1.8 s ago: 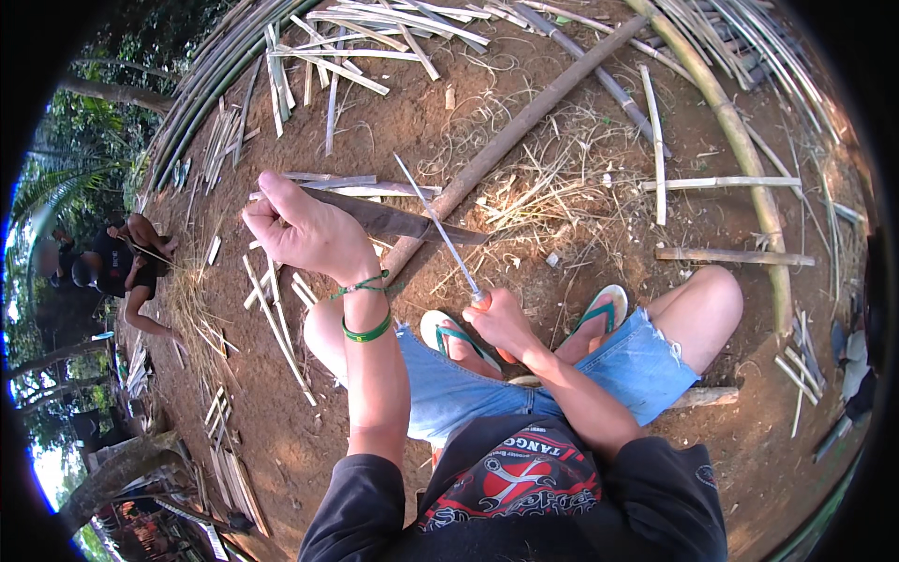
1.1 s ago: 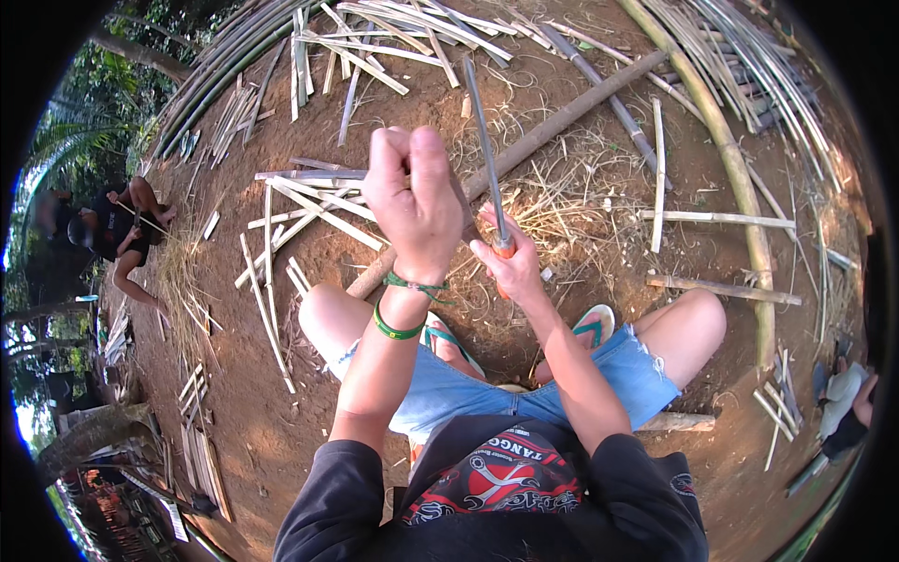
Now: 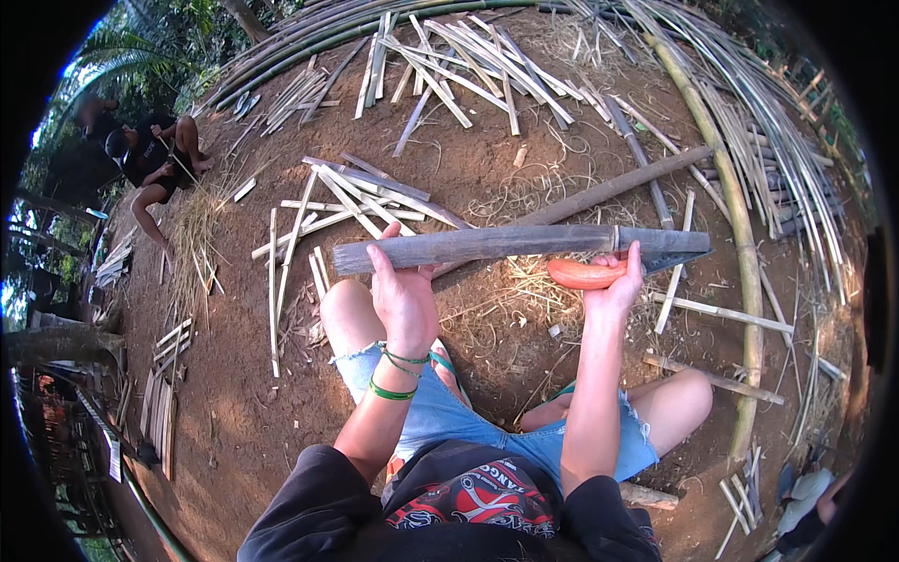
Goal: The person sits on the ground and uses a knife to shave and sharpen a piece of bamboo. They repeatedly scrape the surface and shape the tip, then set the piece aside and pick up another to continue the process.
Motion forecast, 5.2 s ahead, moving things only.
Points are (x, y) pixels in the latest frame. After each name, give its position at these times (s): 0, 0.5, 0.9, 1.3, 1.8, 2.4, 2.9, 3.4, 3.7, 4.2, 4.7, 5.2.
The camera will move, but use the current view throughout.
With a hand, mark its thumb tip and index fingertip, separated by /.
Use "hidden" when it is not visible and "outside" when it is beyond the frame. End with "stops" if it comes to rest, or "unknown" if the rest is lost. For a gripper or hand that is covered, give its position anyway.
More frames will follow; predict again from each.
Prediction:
machete with orange handle: (632, 264) (586, 312) (556, 260) (489, 285) (493, 286) (517, 322) (513, 302) (516, 282) (518, 292) (523, 285) (529, 274) (507, 271)
flat bamboo strip with dark skin: (499, 243) (471, 244) (517, 269) (518, 290) (523, 293) (535, 302) (524, 303) (517, 298) (529, 303) (527, 293) (540, 280) (526, 261)
left hand: (370, 249)/(393, 227) (451, 249)/(436, 236) (504, 292)/(510, 262) (494, 321)/(516, 307) (506, 331)/(515, 313) (623, 312)/(634, 175) (521, 343)/(505, 299) (509, 315)/(507, 297) (501, 321)/(494, 308) (492, 304)/(491, 287) (516, 302)/(512, 282) (501, 264)/(494, 243)
right hand: (639, 242)/(628, 249) (572, 328)/(562, 346) (562, 377)/(552, 382) (536, 403)/(551, 388) (545, 406)/(558, 398) (553, 403)/(559, 407) (554, 387)/(564, 401) (540, 347)/(550, 365) (542, 356)/(552, 382) (543, 342)/(551, 369) (548, 342)/(542, 377) (536, 327)/(534, 364)

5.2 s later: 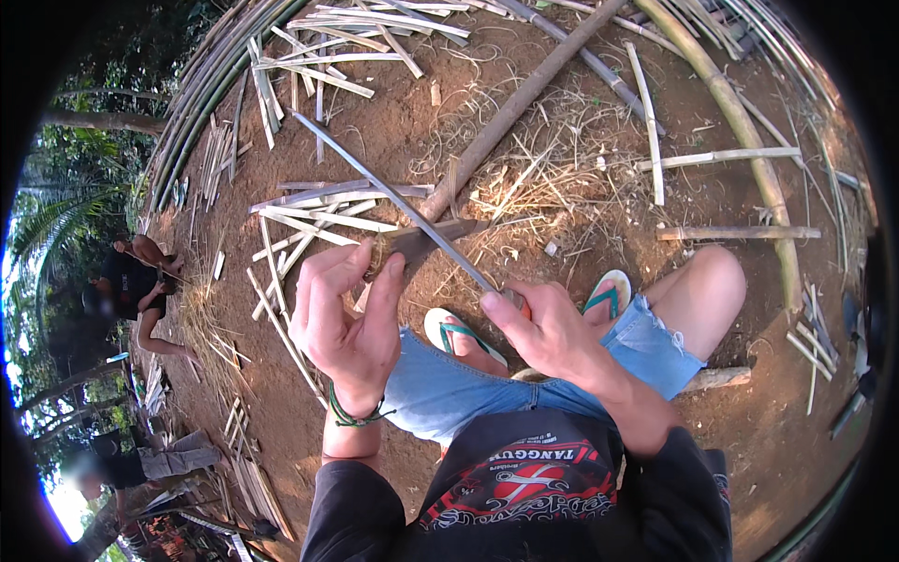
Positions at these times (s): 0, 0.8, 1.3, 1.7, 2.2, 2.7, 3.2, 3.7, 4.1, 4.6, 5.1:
machete with orange handle: (438, 239) (493, 246) (493, 246) (511, 252) (422, 268) (406, 281) (437, 263) (446, 270) (471, 260) (465, 260) (517, 264)
flat bamboo strip with dark skin: (419, 242) (401, 222) (395, 216) (367, 222) (383, 262) (376, 271) (370, 261) (385, 263) (382, 260) (385, 253) (379, 244)
left hand: (395, 258)/(365, 247) (340, 232)/(314, 224) (325, 226)/(304, 221) (276, 235)/(267, 224) (256, 294)/(300, 288) (273, 303)/(308, 301) (267, 288)/(305, 292) (273, 294)/(313, 292) (266, 297)/(303, 296) (268, 299)/(306, 298) (257, 279)/(294, 278)
right hand: (491, 288)/(519, 318) (507, 270)/(528, 305) (508, 263)/(527, 293) (518, 256)/(524, 286) (461, 307)/(485, 327) (461, 329)/(482, 337) (476, 316)/(497, 331) (495, 305)/(515, 325) (495, 294)/(516, 316) (497, 288)/(518, 311) (519, 277)/(535, 311)

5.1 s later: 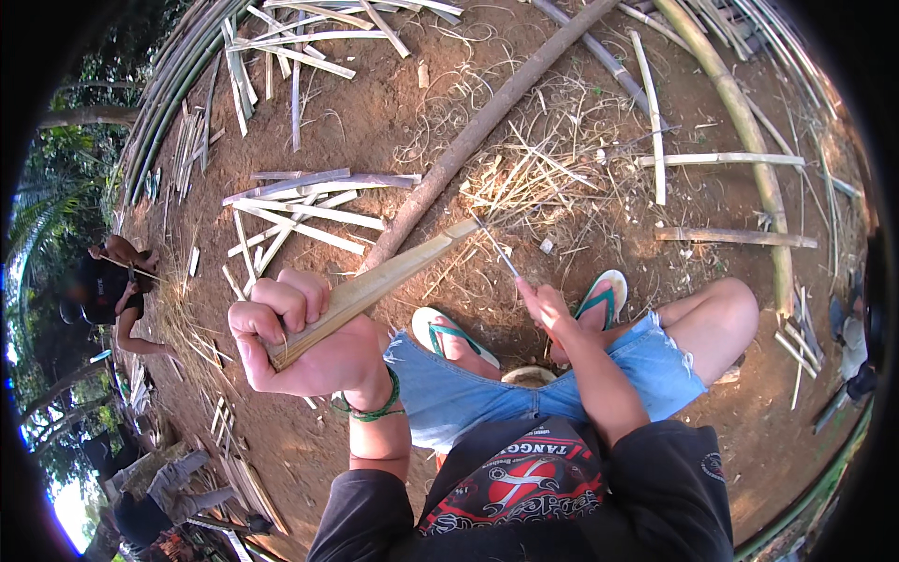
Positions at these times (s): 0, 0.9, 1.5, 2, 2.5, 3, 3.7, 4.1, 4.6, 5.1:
machete with orange handle: (510, 266) (472, 258) (467, 259) (502, 253) (497, 253) (469, 260) (508, 260) (513, 254) (521, 250) (525, 247)
flat bamboo strip with dark skin: (372, 287) (394, 297) (396, 299) (396, 294) (393, 297) (394, 308) (340, 355) (302, 355) (309, 355) (295, 397)
left hand: (232, 343)/(276, 336) (274, 364)/(317, 356) (284, 385)/(324, 371) (283, 383)/(323, 370) (275, 377)/(316, 370) (279, 387)/(316, 373) (289, 338)/(330, 332) (209, 321)/(242, 320) (244, 356)/(270, 349) (237, 400)/(263, 391)
right hand: (513, 280)/(529, 314) (499, 290)/(520, 317) (503, 290)/(523, 312) (515, 274)/(533, 304) (514, 278)/(529, 305) (493, 290)/(513, 317) (515, 269)/(527, 300) (515, 270)/(530, 297) (520, 254)/(527, 280) (523, 252)/(530, 276)

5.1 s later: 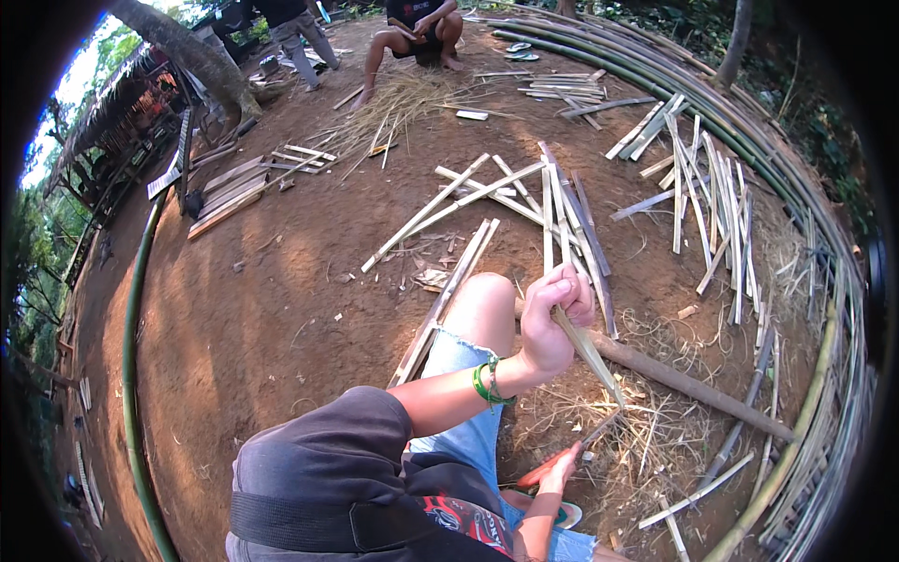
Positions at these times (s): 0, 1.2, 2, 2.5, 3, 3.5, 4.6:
machete with orange handle: (586, 440) (575, 446) (675, 337) (743, 245) (761, 244) (763, 239) (758, 274)
flat bamboo strip with dark skin: (586, 348) (606, 387) (592, 391) (575, 405) (579, 413) (576, 425) (603, 416)
left hand: (561, 283)/(563, 304) (617, 344)/(607, 359) (554, 353)/(553, 367) (511, 377)/(517, 383) (523, 405)/(528, 407) (526, 427)/(528, 426) (559, 396)/(543, 399)
right hand: (583, 440)/(561, 451) (575, 439)/(556, 456) (653, 370)/(651, 374) (733, 262)/(730, 274) (749, 258)/(751, 270) (753, 254)/(752, 268) (748, 281)/(744, 290)

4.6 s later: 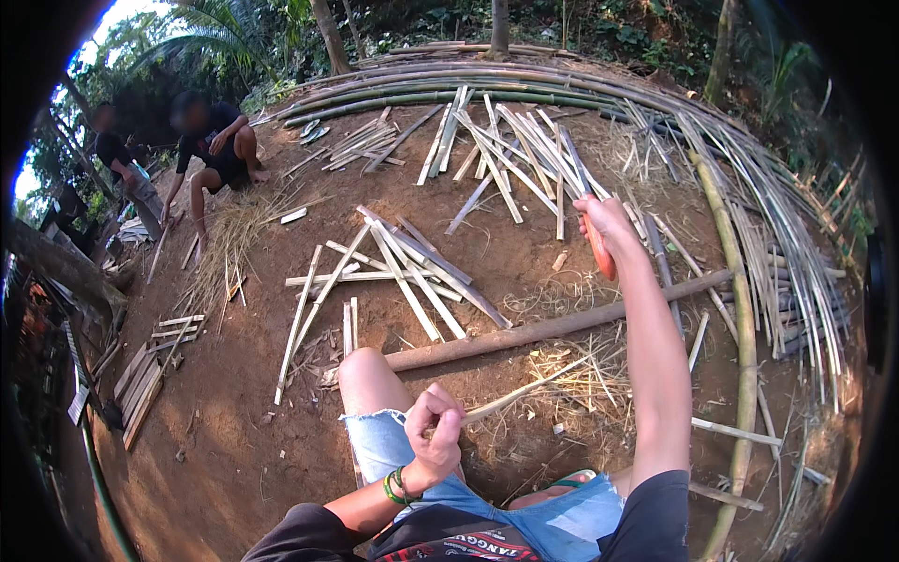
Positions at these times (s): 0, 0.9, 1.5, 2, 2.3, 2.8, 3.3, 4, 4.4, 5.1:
machete with orange handle: (583, 190) (606, 336) (598, 365) (580, 363) (554, 370) (561, 379) (585, 377) (647, 361) (645, 348) (662, 343)
flat bamboo strip with dark skin: (506, 399) (501, 376) (501, 367) (559, 367) (544, 393) (548, 403) (562, 417) (575, 406) (600, 370) (606, 339)
left hand: (454, 409)/(449, 419) (463, 360)/(470, 365) (447, 341)/(483, 347) (522, 360)/(516, 352) (546, 406)/(538, 392) (547, 423)/(546, 411) (557, 467)/(552, 452) (526, 399)/(521, 421) (548, 426)/(542, 407) (562, 422)/(552, 415)
right hand: (577, 202)/(579, 211) (599, 357)/(601, 370) (592, 385)/(589, 397) (568, 381)/(565, 397) (545, 379)/(537, 396) (543, 386)/(539, 400) (556, 388)/(559, 397) (606, 374)/(614, 377) (593, 377)/(609, 377) (624, 373)/(632, 372)

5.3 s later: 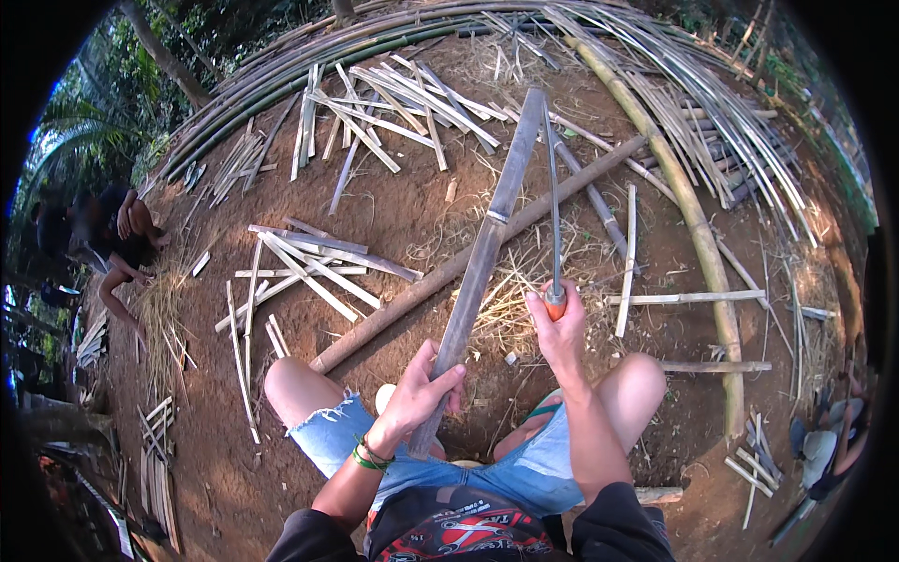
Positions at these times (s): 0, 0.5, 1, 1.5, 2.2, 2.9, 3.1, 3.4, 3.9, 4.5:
machete with orange handle: (556, 246) (535, 288) (494, 328) (501, 331) (479, 329) (493, 324) (482, 325) (488, 322) (481, 325) (485, 329)
flat bamboo strip with dark skin: (478, 274) (426, 383) (402, 337) (406, 312) (406, 305) (412, 309) (406, 310) stops
left hand: (462, 367)/(453, 362) (387, 427)/(405, 407) (293, 344)/(325, 337) (296, 304)/(319, 326) (307, 297)/(329, 320) (315, 297)/(337, 318) (311, 295)/(333, 317) stops
right hand: (534, 294)/(544, 292) (523, 318)/(528, 325) (506, 340)/(499, 363) (500, 338)/(492, 357) (485, 343)/(482, 365) (491, 336)/(486, 360) (487, 338)/(481, 363) stops

